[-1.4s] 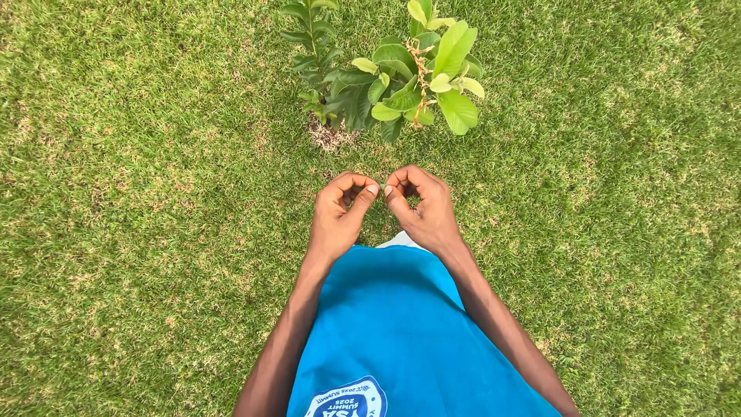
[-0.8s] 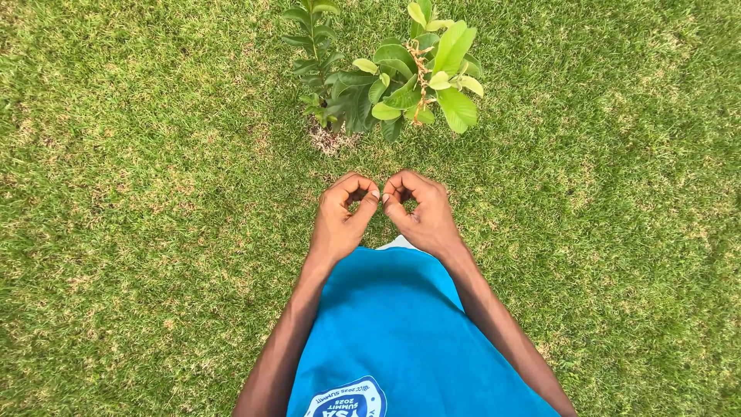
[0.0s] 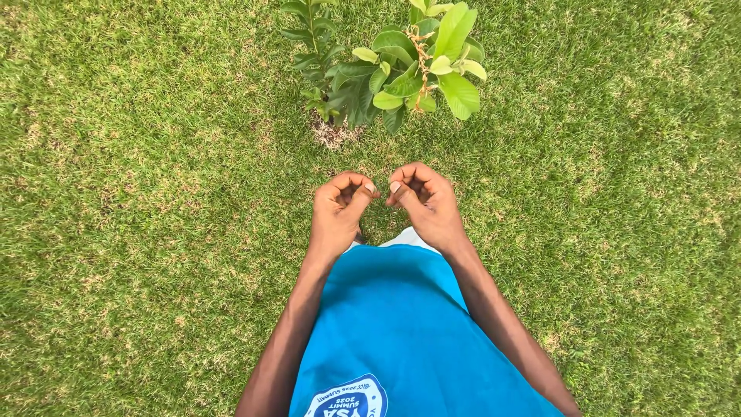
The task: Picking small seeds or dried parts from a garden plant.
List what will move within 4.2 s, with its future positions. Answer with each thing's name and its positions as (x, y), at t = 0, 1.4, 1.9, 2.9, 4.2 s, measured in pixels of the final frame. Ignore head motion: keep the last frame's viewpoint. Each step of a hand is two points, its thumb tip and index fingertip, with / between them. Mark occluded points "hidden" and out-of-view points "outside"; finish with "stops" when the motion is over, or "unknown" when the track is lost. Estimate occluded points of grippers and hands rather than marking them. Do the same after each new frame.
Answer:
left hand: (370, 186)/(373, 190) (371, 187)/(377, 186) (375, 187)/(377, 190) (380, 188)/(380, 174) (372, 190)/(372, 189)
right hand: (396, 187)/(393, 186) (383, 196)/(379, 184) (386, 192)/(385, 183) (394, 180)/(385, 182) (413, 182)/(405, 191)

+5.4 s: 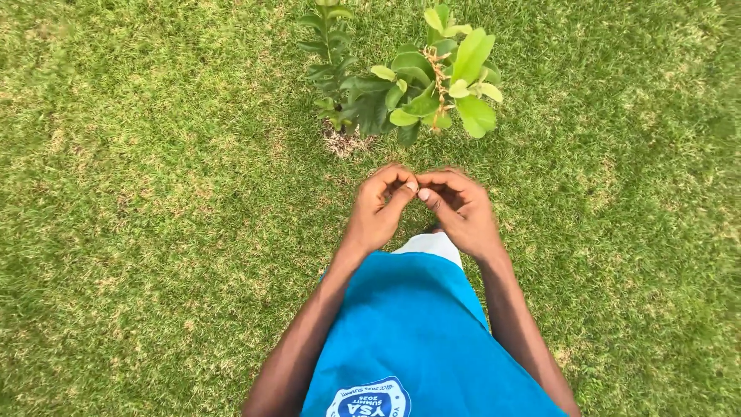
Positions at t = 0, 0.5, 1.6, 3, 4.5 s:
small dried plant sprig: (417, 186) (412, 187) (416, 169) (421, 177) (415, 184)
left hand: (414, 185)/(416, 189) (406, 190)/(405, 192) (409, 173)/(409, 172) (415, 174)/(417, 174) (408, 184)/(408, 187)
right hand: (424, 193)/(420, 181) (418, 186)/(418, 172) (424, 172)/(416, 157) (429, 181)/(430, 165) (422, 185)/(423, 183)

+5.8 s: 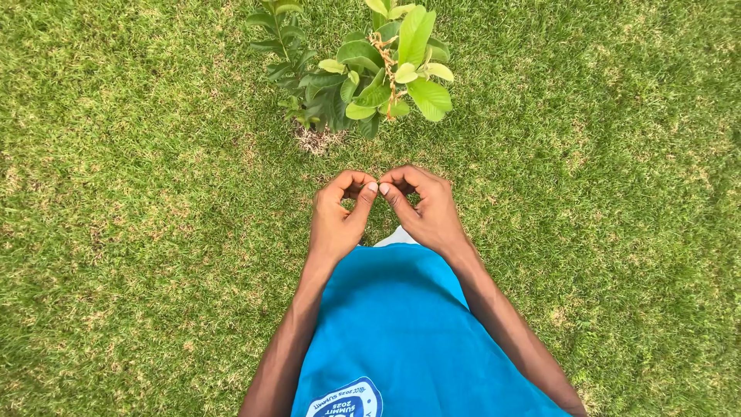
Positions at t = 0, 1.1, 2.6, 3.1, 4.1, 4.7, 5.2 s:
small dried plant sprig: (377, 184) (379, 186) (380, 178) (380, 183) (374, 187) (362, 163) (366, 145)
left hand: (375, 186)/(375, 185) (374, 186)/(375, 185) (369, 183)/(375, 183) (374, 184)/(379, 184) (372, 188)/(366, 190) (355, 167)/(360, 164) (357, 148)/(366, 140)
right hand: (385, 188)/(386, 181) (383, 190)/(387, 184) (390, 186)/(387, 164) (388, 189)/(386, 179) (382, 193)/(380, 184) (389, 171)/(385, 173) (489, 130)/(481, 139)

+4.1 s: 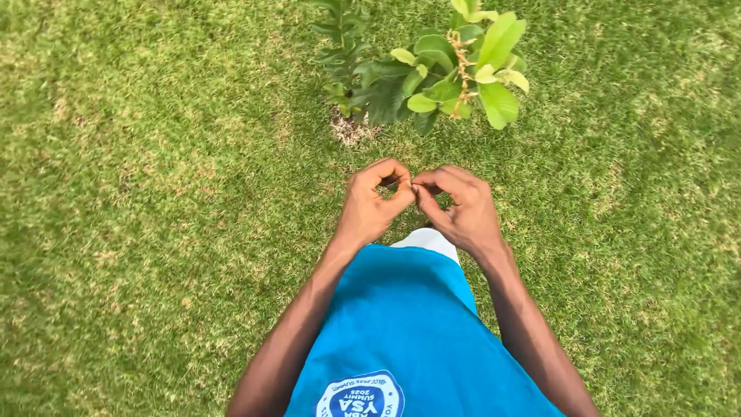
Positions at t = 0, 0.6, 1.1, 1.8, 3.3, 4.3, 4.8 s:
small dried plant sprig: (412, 184) (403, 160) (414, 141) (404, 150) (406, 174) (414, 162) (408, 166)
left hand: (410, 185)/(403, 186) (396, 162)/(400, 160) (405, 142)/(414, 138) (396, 152)/(393, 142) (404, 176)/(406, 163) (404, 156)/(409, 153) (404, 167)/(406, 162)
right hand: (419, 192)/(419, 182) (430, 172)/(426, 173) (557, 145)/(544, 153) (418, 154)/(417, 137) (411, 180)/(409, 174) (421, 171)/(423, 157) (413, 171)/(414, 165)

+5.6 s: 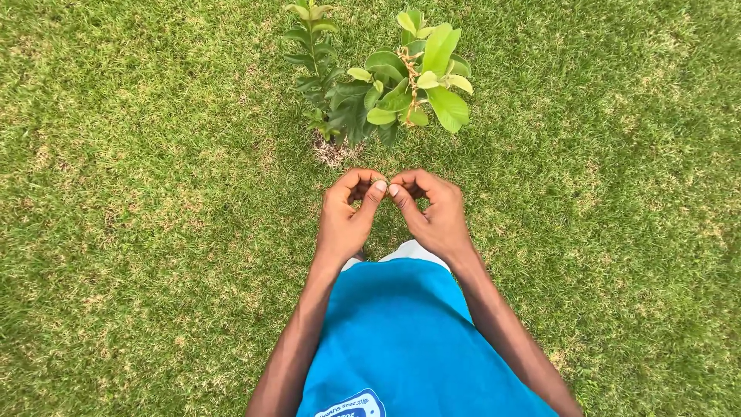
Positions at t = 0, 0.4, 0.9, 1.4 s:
right hand: (391, 190)/(394, 184) (397, 197)/(402, 190) (410, 180)/(405, 179) (435, 163)/(415, 145)

